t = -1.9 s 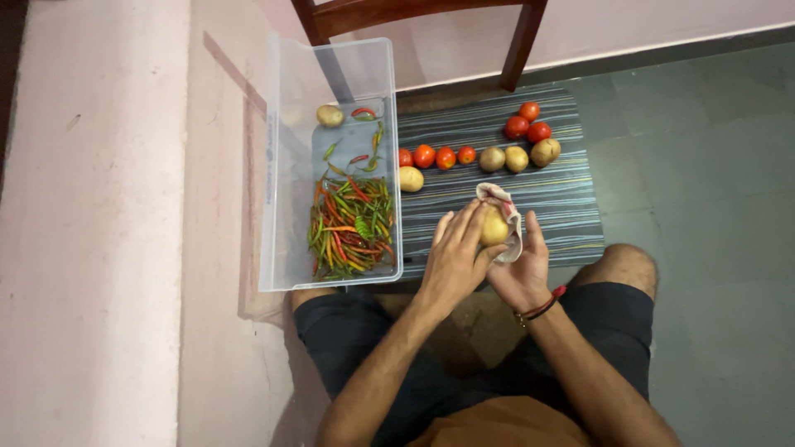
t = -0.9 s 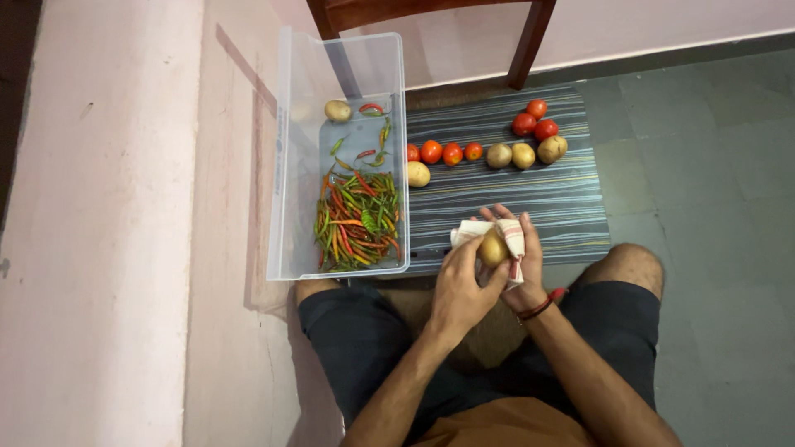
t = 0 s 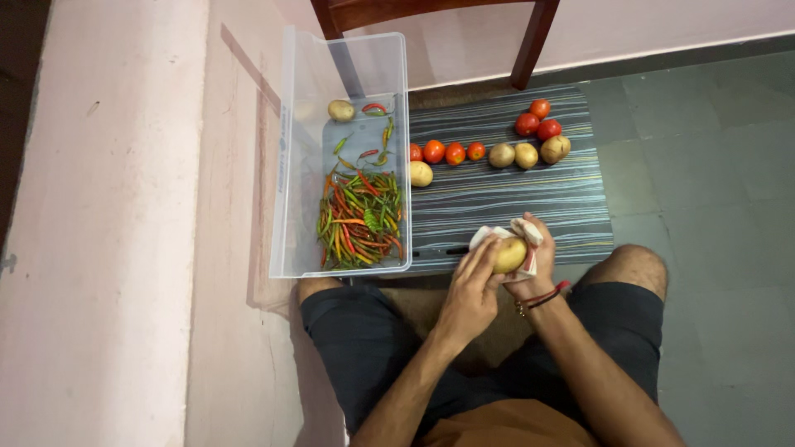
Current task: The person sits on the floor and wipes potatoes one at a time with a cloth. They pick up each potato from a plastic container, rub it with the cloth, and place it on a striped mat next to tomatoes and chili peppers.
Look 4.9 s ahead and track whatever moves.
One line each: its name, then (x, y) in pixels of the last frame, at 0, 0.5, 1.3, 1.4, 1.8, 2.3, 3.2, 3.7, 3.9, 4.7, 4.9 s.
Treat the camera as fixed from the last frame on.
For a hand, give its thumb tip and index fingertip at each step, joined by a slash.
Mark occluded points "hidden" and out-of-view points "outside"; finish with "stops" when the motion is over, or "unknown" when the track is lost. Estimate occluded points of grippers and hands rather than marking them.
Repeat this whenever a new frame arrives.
yellow potato: (507, 255) (483, 255) (495, 263) (494, 263) (489, 262) (481, 255) (501, 266) (486, 271) (494, 273) (475, 271) (477, 271)
white cloth with red stripes: (518, 245) (500, 254) (517, 255) (515, 255) (515, 258) (495, 265) (517, 262) (498, 273) (508, 262) (497, 273) (499, 269)
left hand: (501, 274)/(498, 239) (470, 254)/(468, 230) (510, 281)/(475, 239) (509, 280)/(474, 239) (499, 276)/(475, 239) (493, 267)/(476, 235) (514, 285)/(495, 247) (484, 265)/(481, 250) (499, 276)/(489, 256) (479, 263)/(445, 227) (488, 267)/(448, 224)
right hand: (531, 215)/(519, 225) (508, 226)/(485, 234) (525, 223)/(508, 236) (524, 225)/(507, 238) (528, 220)/(514, 232) (496, 226)/(475, 238) (524, 237)/(505, 245) (503, 240)/(491, 241) (513, 232)/(493, 240) (512, 243)/(495, 218) (511, 246)/(493, 221)

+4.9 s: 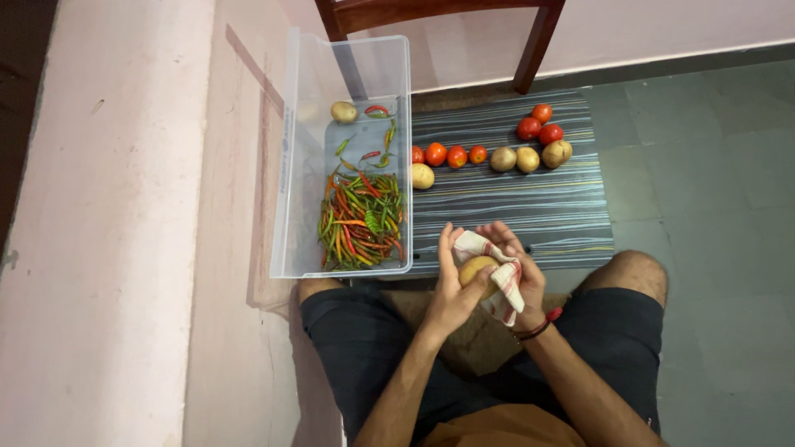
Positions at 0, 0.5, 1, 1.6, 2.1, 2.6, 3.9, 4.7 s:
yellow potato: (477, 273) (474, 273) (472, 269) (499, 271) (504, 275) (501, 268) (504, 269) (495, 262)
white cloth with red stripes: (499, 271) (497, 280) (497, 279) (516, 272) (523, 274) (522, 274) (517, 274) (508, 268)
left hand: (489, 269)/(449, 226) (485, 265)/(456, 224) (494, 264)/(453, 222) (516, 281)/(490, 243) (513, 292)/(491, 256) (504, 278)/(484, 252) (495, 291)/(493, 261) (500, 284)/(486, 248)
right hand: (511, 248)/(493, 223) (512, 249)/(485, 241) (506, 261)/(488, 244) (522, 238)/(501, 239) (523, 243)/(501, 251) (536, 232)/(509, 245) (524, 233)/(505, 242) (521, 236)/(491, 238)

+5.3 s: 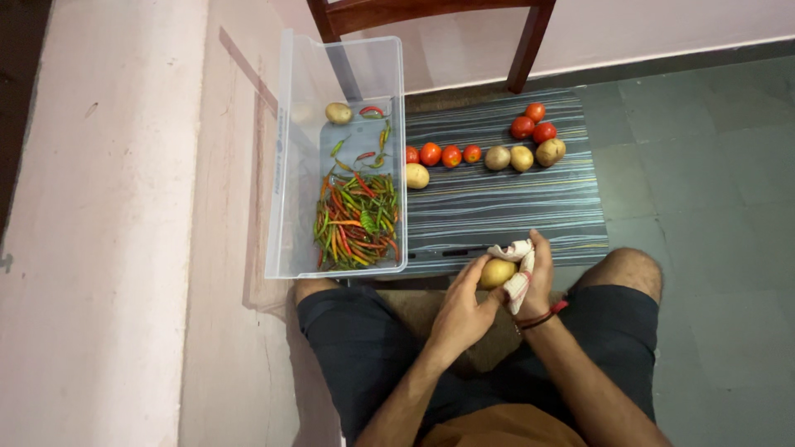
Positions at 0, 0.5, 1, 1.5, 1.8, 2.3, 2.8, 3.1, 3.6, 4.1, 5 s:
yellow potato: (497, 272) (493, 263) (504, 264) (498, 271) (496, 261) (504, 260) (492, 262) (485, 253) (492, 265) (498, 269) (493, 272)
white cloth with red stripes: (518, 271) (514, 270) (515, 271) (518, 267) (510, 261) (510, 267) (507, 262) (503, 263) (502, 266) (520, 267) (523, 267)
left hand: (505, 289)/(487, 254) (490, 271)/(482, 250) (503, 279)/(487, 249) (500, 285)/(491, 250) (499, 276)/(485, 245) (502, 276)/(487, 251) (497, 269)/(489, 245) (466, 260)/(468, 244) (493, 280)/(482, 250) (503, 287)/(486, 252) (499, 276)/(483, 266)
right hand: (537, 234)/(519, 244) (532, 237)/(503, 238) (534, 236)/(506, 239) (533, 225)/(510, 236) (532, 226)/(504, 230) (533, 231)/(506, 236) (531, 231)/(514, 248) (528, 227)/(507, 232) (530, 231)/(500, 243) (552, 226)/(525, 235) (555, 226)/(530, 242)

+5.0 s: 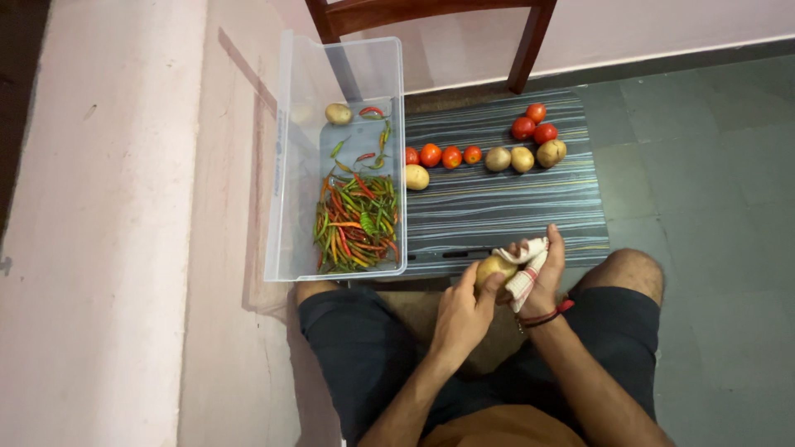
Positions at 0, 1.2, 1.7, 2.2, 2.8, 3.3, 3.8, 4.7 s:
white cloth with red stripes: (524, 267) (524, 271) (508, 265) (507, 269) (512, 266) (500, 267) (508, 268) (504, 276)
left hand: (500, 276)/(485, 266) (502, 276)/(491, 255) (483, 265)/(482, 249) (485, 268)/(488, 252) (495, 283)/(487, 250) (478, 271)/(488, 256) (496, 277)/(485, 248) (489, 279)/(489, 266)
right hand: (557, 226)/(531, 242) (556, 233)/(524, 251) (535, 243)/(506, 236) (532, 233)/(509, 240) (543, 223)/(515, 238) (522, 234)/(508, 249) (531, 230)/(516, 249) (521, 245)/(507, 254)

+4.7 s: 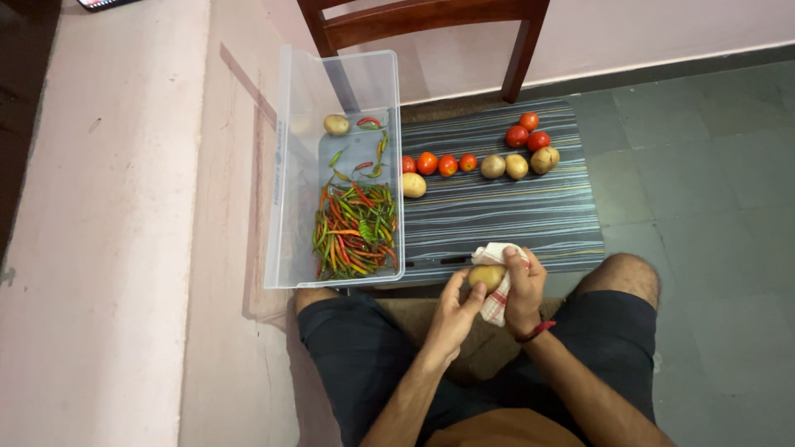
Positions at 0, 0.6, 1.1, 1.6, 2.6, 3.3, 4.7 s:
yellow potato: (487, 278) (486, 279) (484, 284) (489, 290) (497, 290) (490, 292) (491, 257)
white cloth with red stripes: (498, 281) (503, 275) (493, 283) (501, 288) (511, 292) (507, 296) (505, 261)
left hand: (483, 284)/(484, 272) (486, 300)/(484, 273) (482, 304)/(485, 282) (480, 313)/(477, 267) (489, 293)/(496, 276) (482, 293)/(487, 273) (485, 258)/(492, 258)
right hand: (513, 250)/(500, 259) (532, 241)/(501, 246) (501, 254)/(481, 261) (516, 252)/(505, 268) (530, 259)/(512, 266) (525, 264)/(504, 263) (519, 232)/(500, 225)

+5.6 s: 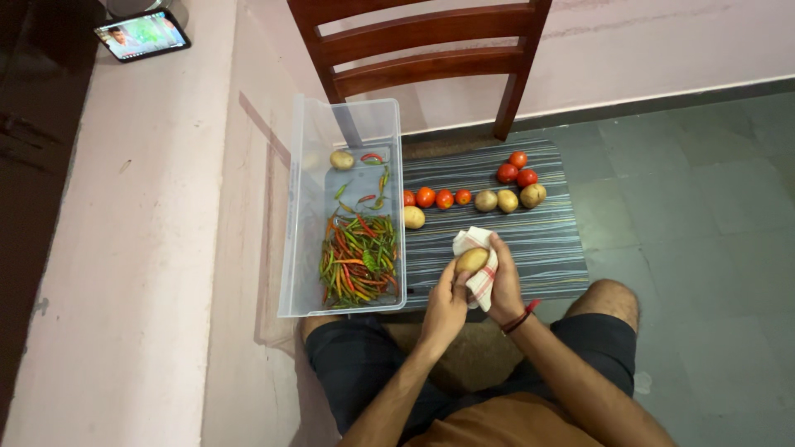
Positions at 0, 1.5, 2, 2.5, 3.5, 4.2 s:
yellow potato: (471, 261) (481, 273) (470, 264) (479, 267) (477, 276) (481, 275)
white cloth with red stripes: (479, 267) (501, 270) (478, 271) (491, 272) (488, 281) (495, 279)
left hand: (466, 271)/(462, 258) (482, 287)/(475, 266) (466, 272)/(468, 262) (481, 285)/(481, 268) (468, 270)/(473, 257) (477, 282)/(479, 269)
right hand: (496, 236)/(469, 242) (520, 227)/(504, 241) (492, 243)/(472, 238) (498, 236)/(488, 250) (497, 255)/(491, 263) (510, 254)/(497, 255)

